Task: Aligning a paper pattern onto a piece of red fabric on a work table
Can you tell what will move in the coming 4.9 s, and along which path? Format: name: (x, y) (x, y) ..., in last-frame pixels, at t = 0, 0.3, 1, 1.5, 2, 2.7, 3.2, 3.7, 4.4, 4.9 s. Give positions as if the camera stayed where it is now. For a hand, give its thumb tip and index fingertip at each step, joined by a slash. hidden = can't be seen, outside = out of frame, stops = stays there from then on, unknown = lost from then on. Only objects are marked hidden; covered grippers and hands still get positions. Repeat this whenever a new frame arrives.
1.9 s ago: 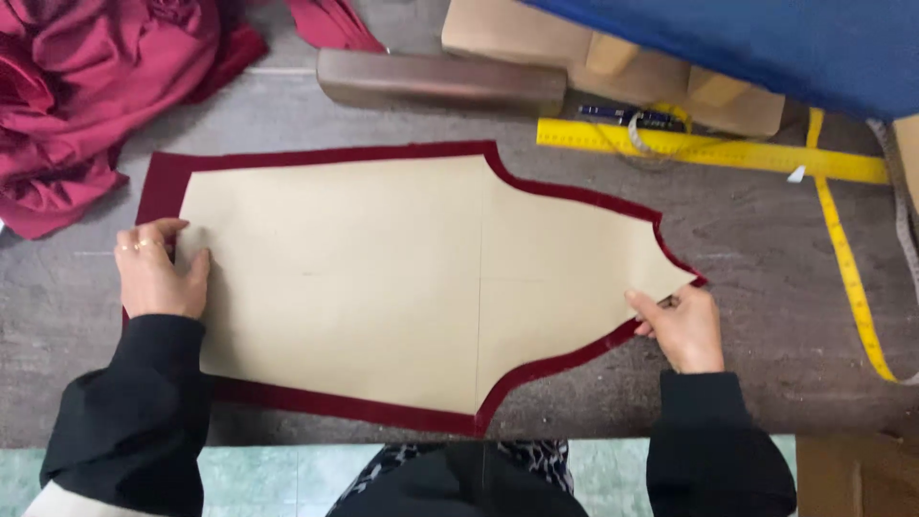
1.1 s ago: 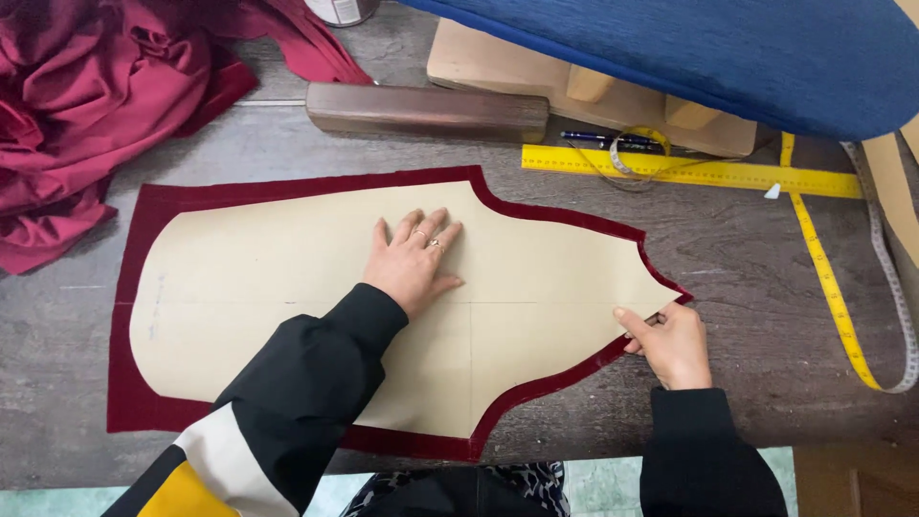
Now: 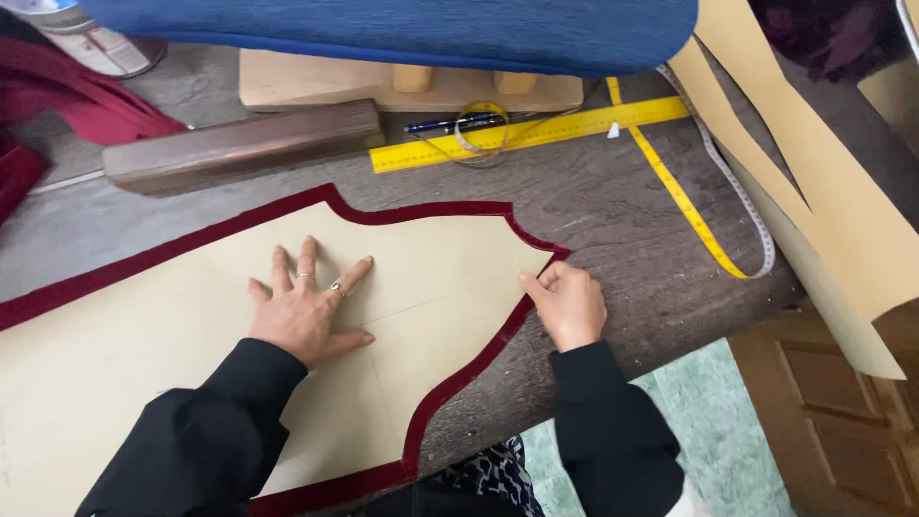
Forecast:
left hand: (365, 344)/(367, 261) (371, 346)/(369, 261) (370, 348)/(368, 259) (373, 347)/(369, 259) (372, 349)/(367, 260) (375, 349)/(369, 262) (372, 347)/(369, 267) (384, 376)/(381, 298) (386, 392)/(417, 293) (408, 333)/(470, 302)
right hand: (525, 279)/(540, 291) (392, 338)/(381, 295) (472, 302)/(476, 254) (473, 301)/(476, 256) (480, 297)/(484, 260) (480, 297)/(480, 260) (482, 295)/(481, 259) (482, 295)/(482, 259) (481, 298)/(481, 260) (523, 282)/(521, 258)

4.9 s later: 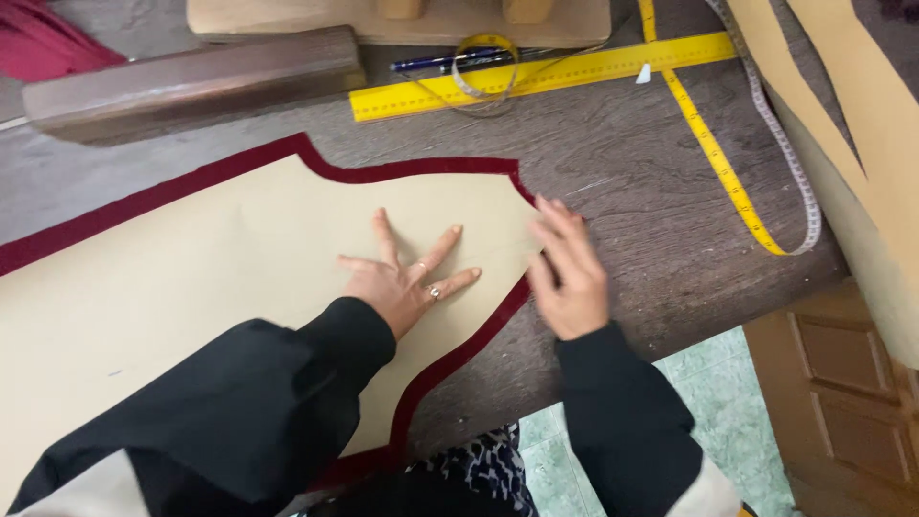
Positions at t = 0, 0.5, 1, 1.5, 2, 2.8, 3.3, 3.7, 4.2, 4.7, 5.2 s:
cream paper sleeve pattern: (237, 302) (263, 281) (261, 285) (260, 285) (267, 279) stops
right hand: (529, 253)/(527, 225) (573, 260)/(558, 251) (539, 305)/(523, 297) (538, 303)/(525, 301) (578, 248)/(566, 240) (590, 238)/(575, 230) (599, 230)/(586, 219) (572, 251)/(553, 238) (573, 251)/(555, 239) (576, 249)/(556, 237) (585, 241)/(569, 230)

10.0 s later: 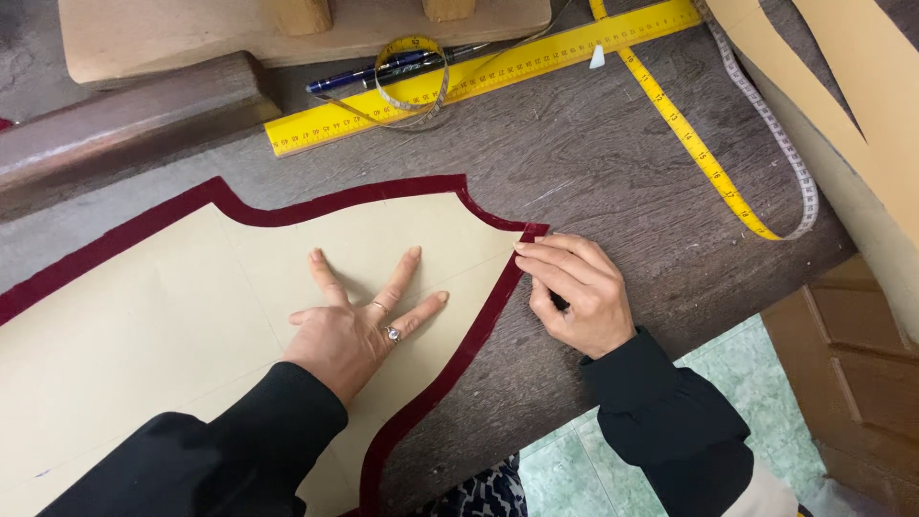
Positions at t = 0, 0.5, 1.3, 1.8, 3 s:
cream paper sleeve pattern: (194, 349) (194, 349) (193, 350) (190, 351) (160, 400)
left hand: (345, 346)/(433, 302) (347, 346)/(433, 302) (347, 344)/(434, 301) (355, 340)/(435, 299) (336, 372)/(387, 298)
right hand: (534, 269)/(516, 262) (534, 269)/(515, 262) (534, 270)/(516, 263) (534, 271)/(515, 262) (466, 304)/(461, 306)

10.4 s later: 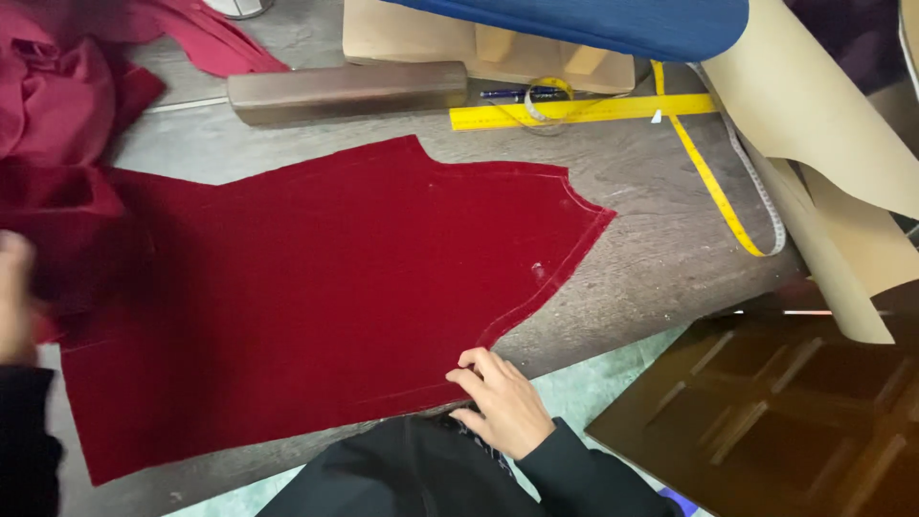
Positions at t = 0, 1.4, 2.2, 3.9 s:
red velvet cut sleeve piece: (323, 302) (464, 280) (489, 261) (489, 261)
long red velvet offcut: hidden (329, 281) (273, 265) (28, 224)
right hand: (454, 413)/(453, 378) (576, 255)/(574, 222) (367, 291)/(340, 239) (389, 247)/(400, 249)

